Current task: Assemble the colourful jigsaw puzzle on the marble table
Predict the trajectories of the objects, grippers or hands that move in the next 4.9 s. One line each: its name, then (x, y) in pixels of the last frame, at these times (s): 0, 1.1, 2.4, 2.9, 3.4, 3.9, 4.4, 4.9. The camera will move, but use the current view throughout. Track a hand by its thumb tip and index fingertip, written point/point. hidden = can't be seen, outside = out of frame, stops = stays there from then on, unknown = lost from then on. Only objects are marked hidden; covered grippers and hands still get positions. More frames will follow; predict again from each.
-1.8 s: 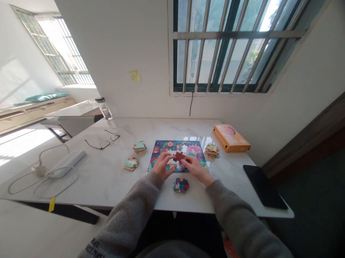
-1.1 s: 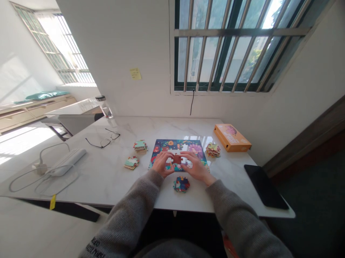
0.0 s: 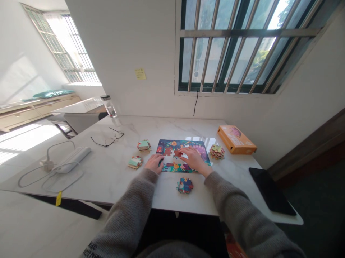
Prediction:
reddish-brown puzzle piece: (178, 153) (170, 152) (169, 157) (168, 157) (168, 158) (166, 156) stops
left hand: (162, 162)/(165, 158) (160, 162)/(164, 158) (166, 158)/(161, 154) (167, 157)/(163, 155) (166, 159)/(165, 154) (156, 162)/(161, 160) (159, 162)/(163, 161) (161, 165)/(166, 158)
right hand: (180, 158)/(178, 154) (177, 155)/(174, 151) (174, 156)/(170, 153) (173, 158)/(170, 153) (170, 164)/(168, 156) (167, 163)/(167, 159) (167, 163)/(165, 160) (169, 162)/(163, 161)

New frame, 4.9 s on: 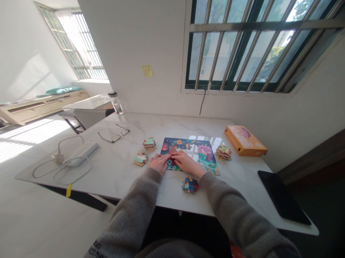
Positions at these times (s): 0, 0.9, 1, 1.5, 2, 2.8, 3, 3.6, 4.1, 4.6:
dark blue puzzle piece: (191, 184) (191, 184) (191, 184) (191, 184) (191, 185) (189, 171) (186, 168) (185, 165) (187, 168) (185, 165)
left hand: (166, 163)/(171, 156) (170, 164)/(173, 155) (170, 165)/(173, 156) (171, 164)/(173, 160) (170, 165)/(172, 160) (183, 177)/(184, 163) (182, 173)/(183, 162) (184, 173)/(181, 163) (183, 174)/(185, 170) (182, 170)/(182, 168)
right hand: (174, 160)/(169, 159) (176, 163)/(170, 159) (177, 163)/(171, 159) (188, 170)/(185, 168) (193, 192)/(189, 185) (191, 176)/(189, 166) (188, 174)/(186, 163) (190, 165)/(187, 155) (191, 164)/(188, 155) (188, 171)/(187, 164)

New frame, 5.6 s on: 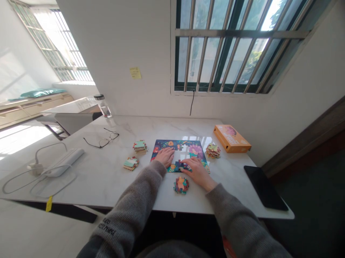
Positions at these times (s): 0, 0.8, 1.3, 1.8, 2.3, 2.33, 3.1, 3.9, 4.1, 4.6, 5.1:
dark blue puzzle piece: (180, 165) (178, 153) stops
orange patterned puzzle piece: (181, 184) (181, 184) (181, 184) (181, 184) (181, 184) (181, 184) (178, 177) (172, 163) (174, 164) (174, 165) (173, 161)
left hand: (173, 155)/(175, 151) (174, 157)/(176, 152) (174, 157)/(176, 151) (173, 155)/(176, 152) (179, 174)/(180, 172) (179, 177)/(180, 174) (175, 185)/(176, 178) (172, 170)/(170, 166) (170, 171)/(172, 163) (168, 167)/(171, 164) (171, 166)/(171, 161)
right hand: (182, 170)/(181, 163) (180, 155)/(179, 152) (180, 156)/(177, 152) (183, 154)/(178, 150) (189, 155)/(185, 154) (189, 155)/(185, 154) (188, 156)/(185, 154) (176, 161)/(173, 155) (178, 161)/(174, 155) (177, 164)/(173, 157) (176, 164)/(175, 156)

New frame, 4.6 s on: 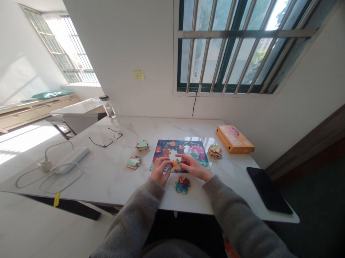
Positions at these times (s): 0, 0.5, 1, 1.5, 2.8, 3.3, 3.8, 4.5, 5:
navy, red and orange puzzle piece: (183, 183) (183, 183) (183, 183) (183, 183) (183, 183) (183, 183) (184, 183) (184, 180) (182, 174)
left hand: (170, 167)/(173, 164) (173, 166)/(172, 161) (164, 160)/(168, 157) (165, 162)/(168, 161) (168, 165)/(172, 162) (167, 166)/(173, 161) (167, 165)/(172, 161) (170, 165)/(174, 163) (179, 181)/(181, 169)
right hand: (178, 164)/(174, 157) (178, 164)/(177, 156) (178, 164)/(176, 159) (174, 163)/(173, 160) (177, 163)/(173, 162) (182, 164)/(177, 161) (183, 192)/(183, 183) (183, 189)/(184, 180) (184, 181)/(185, 173)

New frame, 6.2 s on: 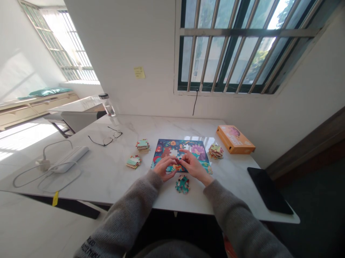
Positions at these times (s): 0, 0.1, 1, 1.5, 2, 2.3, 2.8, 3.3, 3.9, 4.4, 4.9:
navy, red and orange puzzle piece: (178, 162) (178, 162) (182, 160) (175, 153) (173, 153) (174, 152) (174, 152) (175, 153) hidden hidden hidden
left hand: (176, 171)/(177, 166) (174, 170)/(176, 166) (167, 163)/(169, 157) (167, 164)/(168, 158) (168, 162)/(168, 159) (171, 159)/(174, 152) (171, 160)/(175, 154) (174, 162)/(177, 155) unknown
right hand: (179, 160)/(178, 151) (180, 160)/(179, 153) (183, 163)/(181, 159) (176, 154)/(174, 151) (176, 155)/(173, 152) (177, 154)/(173, 153) (181, 159)/(174, 156) (179, 158)/(175, 154) (181, 148)/(176, 146) (178, 144)/(175, 143) (176, 149)/(173, 142)

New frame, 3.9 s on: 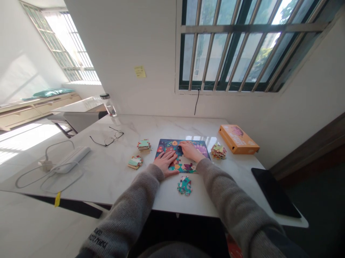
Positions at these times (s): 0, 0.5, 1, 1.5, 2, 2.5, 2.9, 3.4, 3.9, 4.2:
teal patterned puzzle piece: (185, 185) (185, 185) (185, 185) (185, 185) (185, 185) (186, 183) (183, 168) (184, 162) (187, 155) (185, 155)
right hand: (183, 148)/(177, 146) (180, 144)/(176, 143) (178, 150)/(175, 143) (186, 158)/(182, 155) (189, 159)/(184, 158) (188, 160)/(184, 158) (189, 156)/(184, 155) (185, 161)/(181, 154) (190, 153)/(193, 153) (188, 157)/(186, 149)

